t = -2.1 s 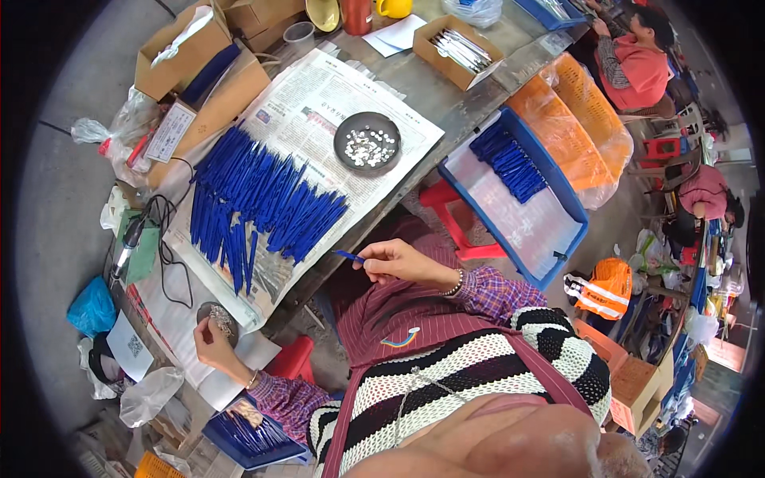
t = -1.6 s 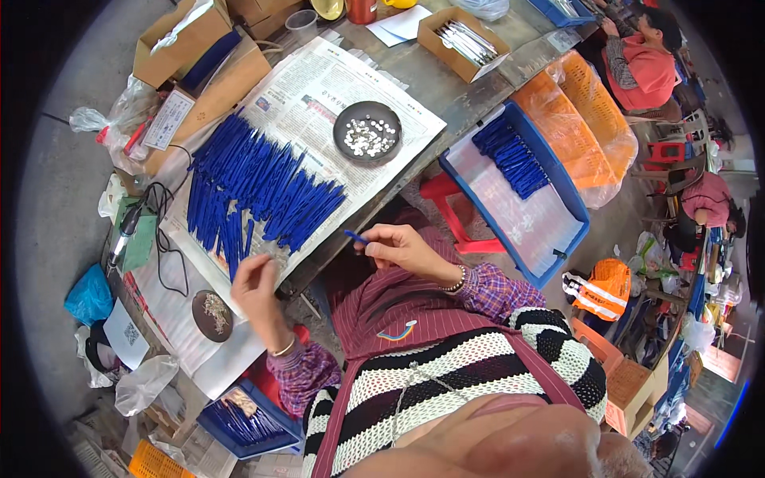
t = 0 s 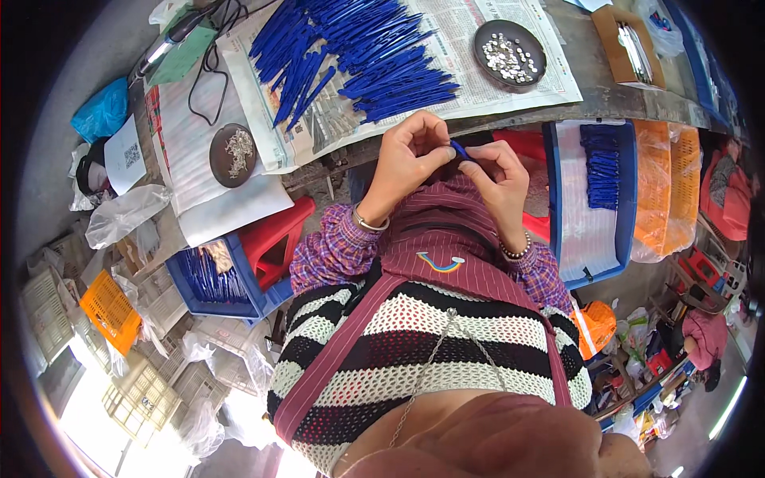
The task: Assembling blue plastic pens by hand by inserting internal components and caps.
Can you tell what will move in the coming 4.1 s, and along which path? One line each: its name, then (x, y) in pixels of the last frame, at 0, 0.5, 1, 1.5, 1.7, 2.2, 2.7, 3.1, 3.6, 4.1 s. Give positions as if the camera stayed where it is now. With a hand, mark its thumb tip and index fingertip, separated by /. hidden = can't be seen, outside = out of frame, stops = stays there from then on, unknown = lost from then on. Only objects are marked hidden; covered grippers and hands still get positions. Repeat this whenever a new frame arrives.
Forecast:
blue plastic pen: (460, 152) (463, 161) (439, 146) (439, 146) (444, 147) (441, 141) (454, 147) (456, 149) (461, 149) (463, 147)
small silver pen cap: hidden hidden hidden hidden (524, 77) (511, 100) (462, 139) (465, 141) hidden hidden
left hand: (453, 153)/(447, 137) (456, 158)/(456, 145) (439, 143)/(440, 132) (435, 150)/(437, 139) (438, 153)/(440, 142) (437, 149)/(438, 135) (447, 153)/(451, 142) stops
right hand: (465, 163)/(469, 152) (465, 173)/(466, 165) (481, 151)/(476, 139) (537, 94)/(530, 75) (530, 91)/(530, 78) (515, 110)/(512, 102) (462, 153)/(464, 143) (465, 152)/(469, 140) (467, 150)/(467, 136) (473, 147)/(466, 142)

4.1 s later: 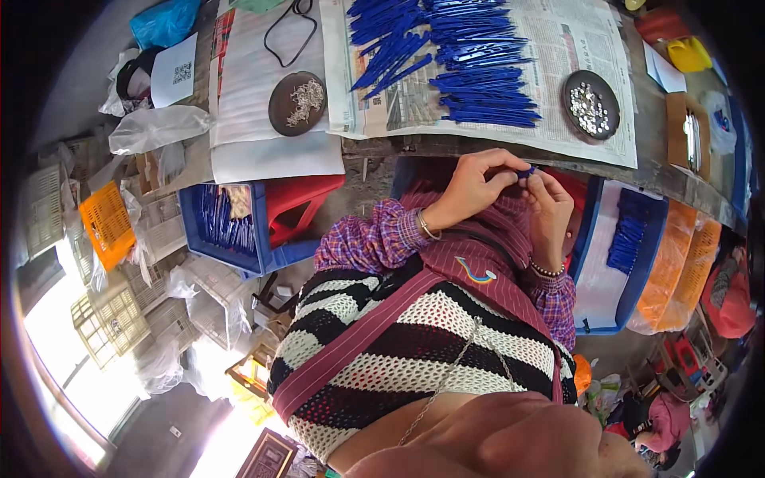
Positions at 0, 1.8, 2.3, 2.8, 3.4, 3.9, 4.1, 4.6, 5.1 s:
small silver pen cap: hidden (527, 163) (528, 166) (533, 178) (528, 174) hidden hidden hidden hidden
right hand: (534, 176)/(528, 170) (530, 174)/(532, 159) (548, 176)/(543, 161) (543, 178)/(557, 150) (537, 183)/(549, 150) (534, 185)/(543, 153) (542, 184)/(549, 155) (540, 173)/(539, 155) (537, 175)/(533, 176)

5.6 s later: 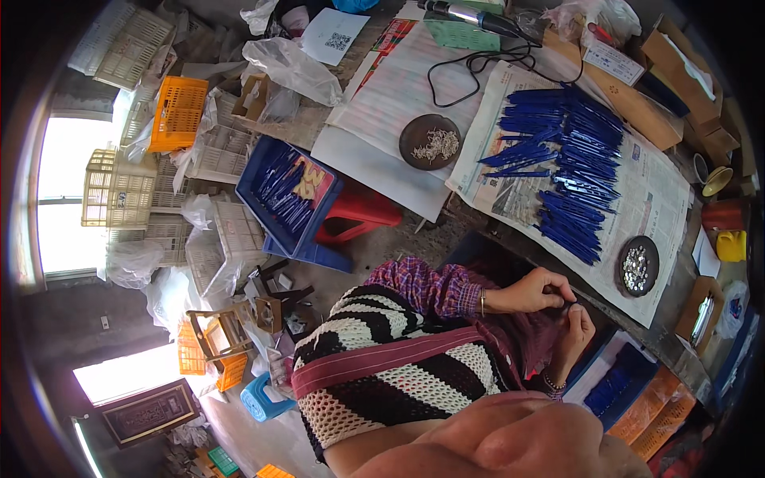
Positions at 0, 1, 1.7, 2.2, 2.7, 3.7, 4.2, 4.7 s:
blue plastic pen: (571, 305) (570, 302) (580, 351) (588, 388) (567, 417) (582, 400) (583, 396) hidden
left hand: (561, 306)/(570, 302) (562, 304)/(570, 298) (552, 323)/(557, 327) (557, 327)/(560, 328) (549, 332)/(558, 333) (544, 319)/(548, 319) stops
right hand: (575, 305)/(566, 318) (572, 302)/(573, 300) (620, 338)/(612, 333) (616, 384)/(614, 376) (563, 416)/(572, 411) (592, 401)/(595, 400) (594, 394)/(596, 400) (598, 399)/(605, 395)

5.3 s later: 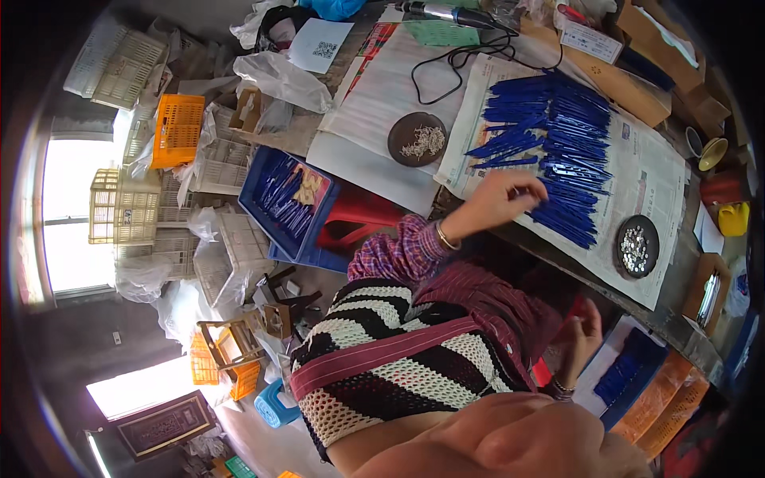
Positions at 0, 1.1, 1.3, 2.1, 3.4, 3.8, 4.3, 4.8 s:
blue plastic pen: hidden hidden hidden (492, 143) (548, 268) (577, 280) (575, 287) (561, 298)
left hand: (533, 206)/(542, 199) (500, 161)/(506, 142) (498, 160)/(503, 139) (486, 153)/(488, 133) (534, 235)/(538, 230) (527, 245)/(531, 240) (522, 257)/(524, 250) (502, 198)/(491, 227)
right hand: (576, 319)/(588, 302) (526, 282)/(519, 269) (521, 287)/(514, 276) (509, 304)/(509, 290) (549, 281)/(537, 272) (576, 290)/(564, 292) (574, 297)/(562, 297) (542, 301)/(550, 294)

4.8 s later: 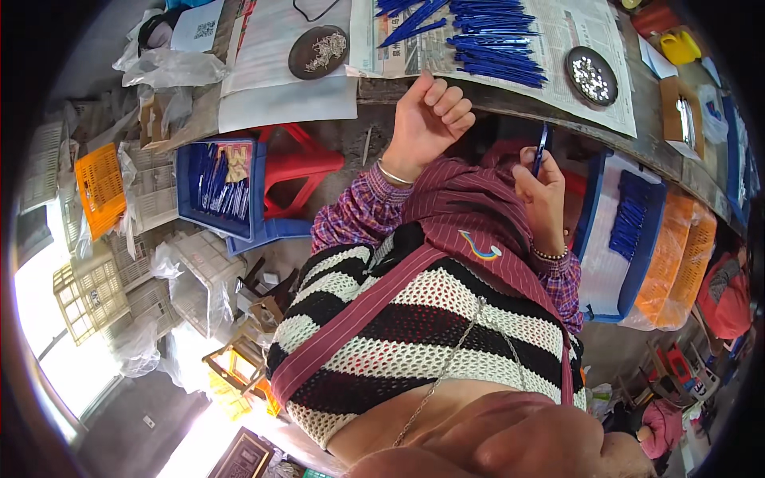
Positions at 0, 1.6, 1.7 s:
blue plastic pen: (539, 155) (495, 134) (496, 132)
left hand: (426, 69)/(427, 102) (336, 60)/(331, 53) (333, 61)/(327, 54)
right hand: (519, 166)/(524, 156) (504, 135)/(484, 130) (505, 134)/(485, 129)

